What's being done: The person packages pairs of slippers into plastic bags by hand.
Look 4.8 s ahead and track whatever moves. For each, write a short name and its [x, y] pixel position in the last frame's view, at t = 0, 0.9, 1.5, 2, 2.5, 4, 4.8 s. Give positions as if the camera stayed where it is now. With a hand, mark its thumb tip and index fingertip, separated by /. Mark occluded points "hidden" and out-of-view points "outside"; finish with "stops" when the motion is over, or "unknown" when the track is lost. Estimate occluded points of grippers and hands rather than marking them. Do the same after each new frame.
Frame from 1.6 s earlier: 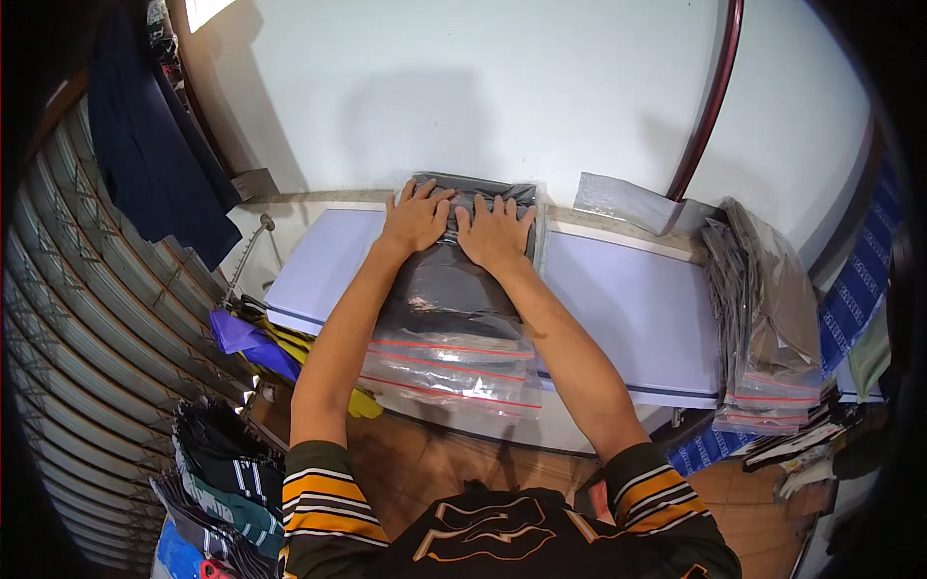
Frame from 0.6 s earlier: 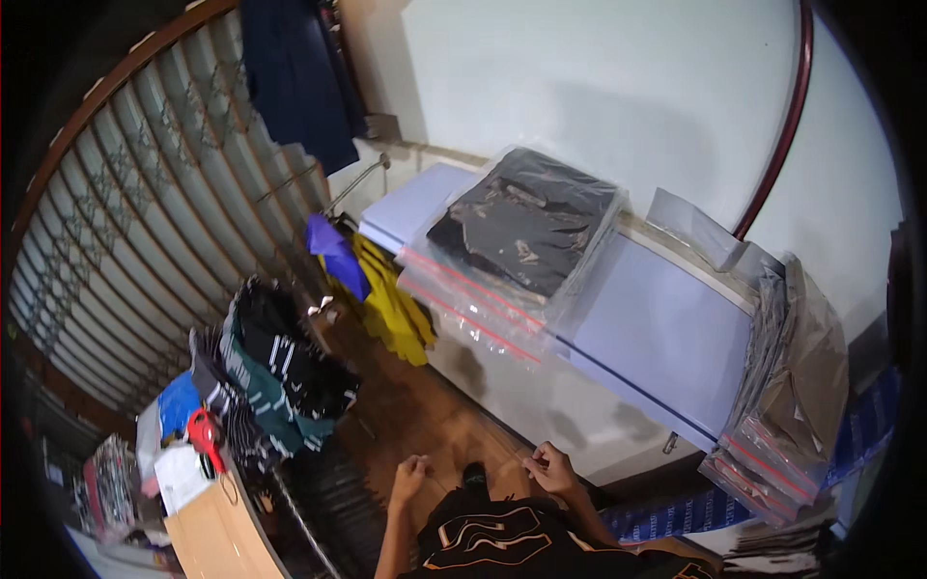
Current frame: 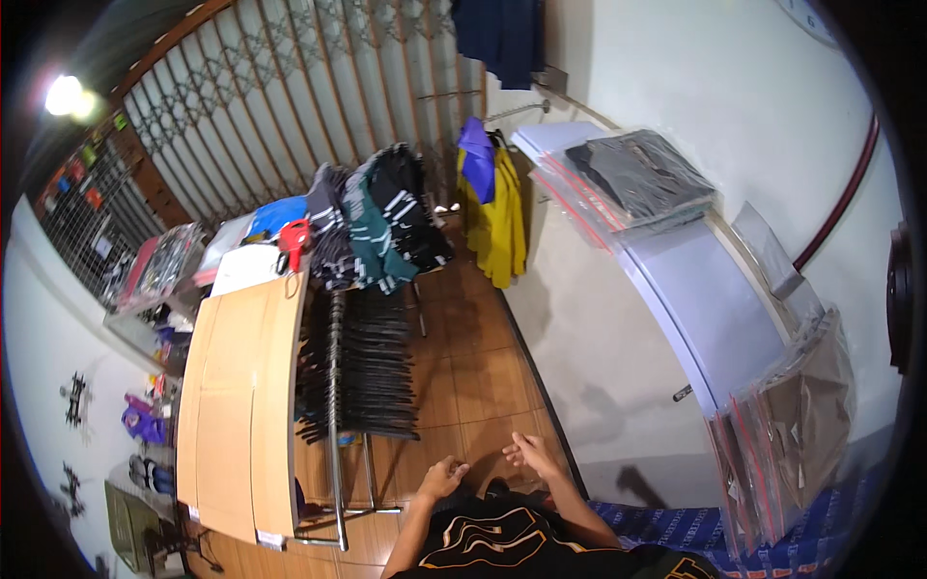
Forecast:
left hand: [467, 466]/[461, 464] outside outside outside outside [158, 481]/[161, 482] [159, 487]/[162, 485]
right hand: [515, 433]/[509, 443] [415, 523]/[416, 524] [345, 552]/[348, 554] [286, 539]/[288, 541] [266, 522]/[267, 526] [260, 492]/[263, 489] [203, 500]/[212, 504]

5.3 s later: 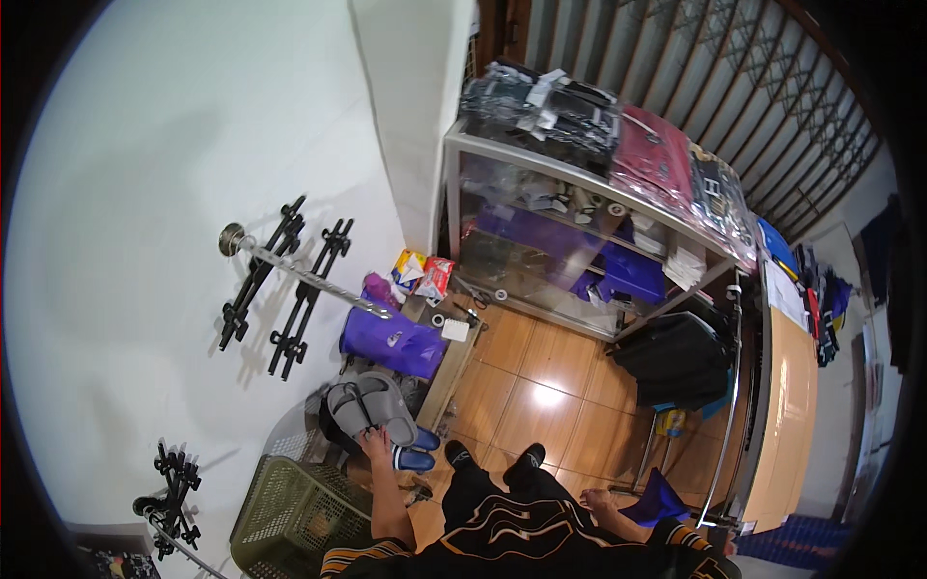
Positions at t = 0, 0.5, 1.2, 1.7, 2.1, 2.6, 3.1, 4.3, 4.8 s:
pair of grey slippers: [371, 407] [537, 377] [764, 368] [791, 360] [793, 367] stops
clear plastic zip bag: hidden hidden hidden hidden hidden hidden [747, 229] [734, 230] [780, 273]
left hand: [368, 426]/[363, 424] [507, 375]/[508, 371] [756, 345]/[750, 351] [794, 346]/[788, 349] [796, 353]/[790, 356] [797, 354]/[792, 356] [752, 272]/[751, 264] [716, 241]/[715, 236] [775, 273]/[773, 267]
right hand: [589, 493]/[580, 494] [618, 475]/[616, 474] [744, 465]/[742, 465] [755, 464]/[762, 466] [764, 452]/[771, 456] [766, 444]/[772, 449] [767, 430]/[774, 437] [771, 429]/[776, 440] [770, 449]/[774, 457]

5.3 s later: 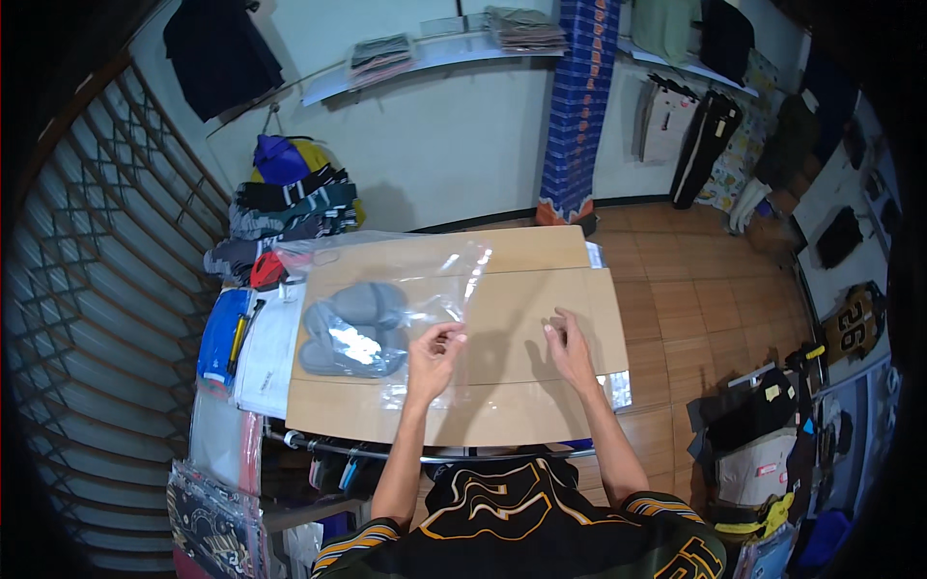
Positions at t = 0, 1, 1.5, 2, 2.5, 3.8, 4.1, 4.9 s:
clear plastic zip bag: [388, 301] [582, 293] [639, 279] [658, 306] [636, 310] [551, 324] [543, 330] [528, 329]
left hand: [459, 337]/[458, 328] [588, 351]/[590, 345] [583, 328]/[589, 322] [600, 272]/[589, 266] [595, 260]/[585, 256] [472, 273]/[474, 269] [461, 278]/[469, 267] [344, 334]/[346, 318]
right hand: [546, 330]/[556, 311] [630, 338]/[639, 328] [664, 351]/[665, 354] [645, 363]/[652, 365] [621, 366]/[626, 368] [480, 386]/[488, 388] [470, 388]/[479, 389] [484, 330]/[492, 329]

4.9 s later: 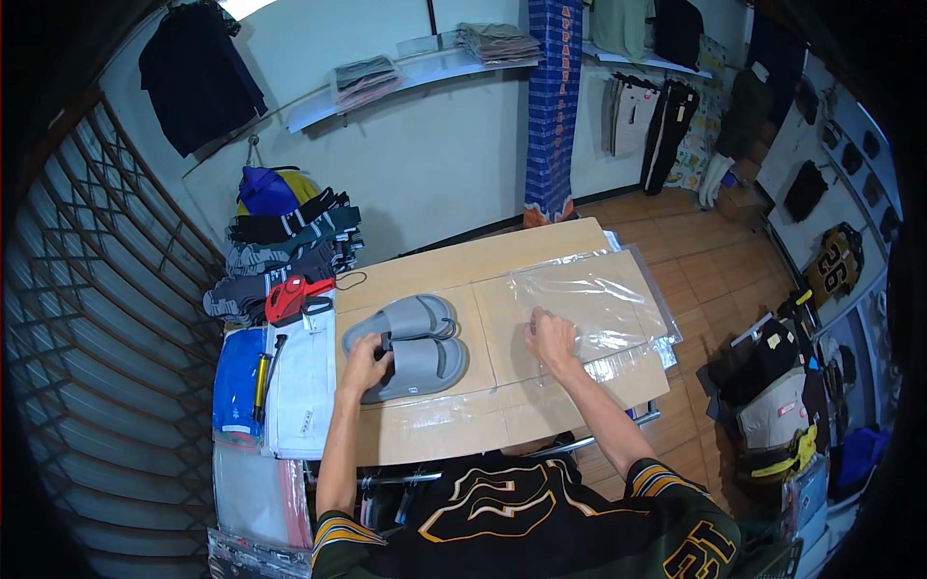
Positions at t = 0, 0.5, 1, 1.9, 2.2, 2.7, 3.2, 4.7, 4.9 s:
pair of grey slippers: [408, 347] [462, 336] [500, 327] [515, 321] [518, 322] [518, 324] [519, 325] [523, 319] [545, 314]
left hand: [388, 355]/[387, 338] [456, 347]/[441, 343] [506, 334]/[491, 330] [525, 323]/[516, 321] [506, 306]/[501, 292] [505, 289]/[511, 279] [507, 289]/[512, 278] [479, 378]/[462, 309] [501, 375]/[482, 307]
right hand: [531, 326]/[537, 324] [539, 306]/[546, 307] [533, 303]/[541, 304] [533, 300]/[541, 304] [537, 301]/[544, 302] [537, 301]/[542, 302] [535, 302]/[540, 302] [535, 309]/[541, 311] [531, 312]/[538, 313]

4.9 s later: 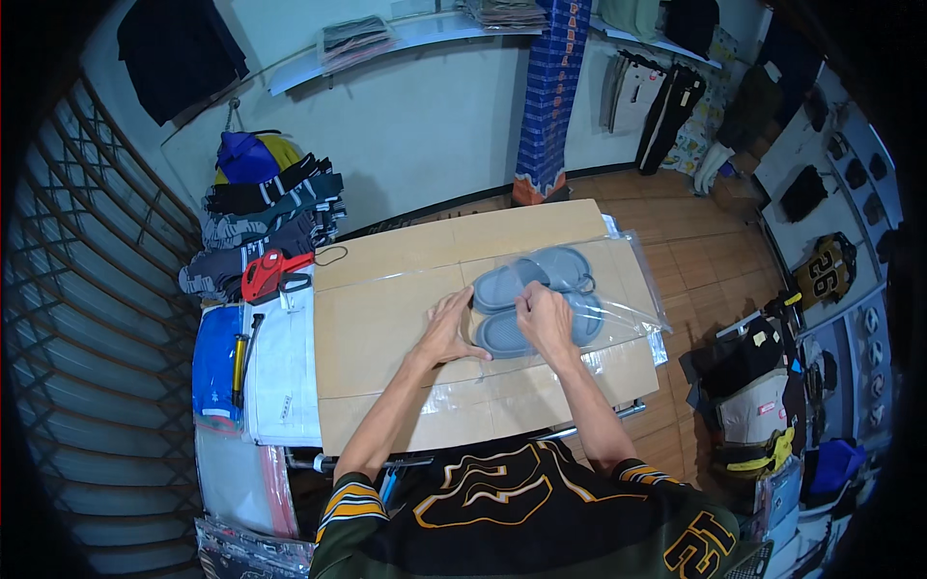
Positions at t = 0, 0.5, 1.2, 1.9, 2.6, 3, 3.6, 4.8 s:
pair of grey slippers: [536, 301] [578, 290] [602, 288] [591, 289] [653, 271] [752, 259] [609, 296] [562, 292]
clear plastic zip bag: [577, 297] [573, 294] [584, 293] [567, 295] [631, 279] [735, 260] [593, 322] [563, 313]
left hand: [487, 361]/[469, 288] [536, 350]/[516, 278] [552, 338]/[536, 276] [492, 326]/[486, 313] [492, 327]/[484, 319] [501, 324]/[492, 316] [500, 339]/[487, 331] [519, 358]/[519, 358]
right hand: [522, 299]/[529, 300] [569, 319]/[574, 318] [662, 306]/[667, 305] [634, 276]/[632, 282] [707, 252]/[701, 259] [802, 267]/[795, 271] [643, 247]/[639, 254] [615, 377]/[615, 384]

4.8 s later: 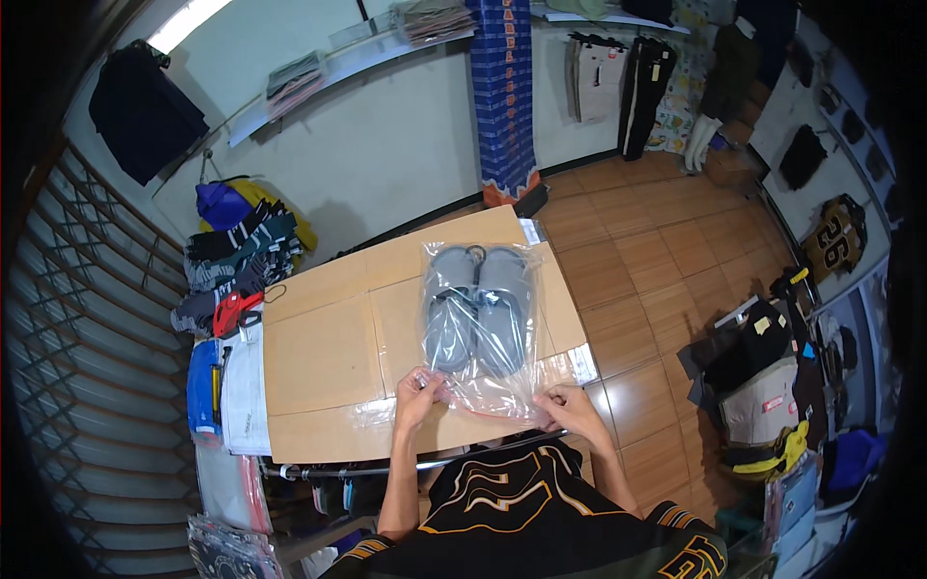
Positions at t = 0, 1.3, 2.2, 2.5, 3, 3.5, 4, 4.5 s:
left hand: [439, 377]/[439, 378] [415, 406]/[420, 410] [426, 406]/[432, 411] [423, 405]/[430, 409] [428, 405]/[436, 411] [437, 405]/[443, 411] [446, 405]/[453, 408] [453, 404]/[460, 411]
right hand: [538, 396]/[544, 402] [560, 407]/[554, 411] [546, 407]/[542, 411] [542, 407]/[538, 411] [535, 408]/[530, 411] [525, 409]/[521, 413] [518, 408]/[514, 414] [511, 408]/[508, 411]

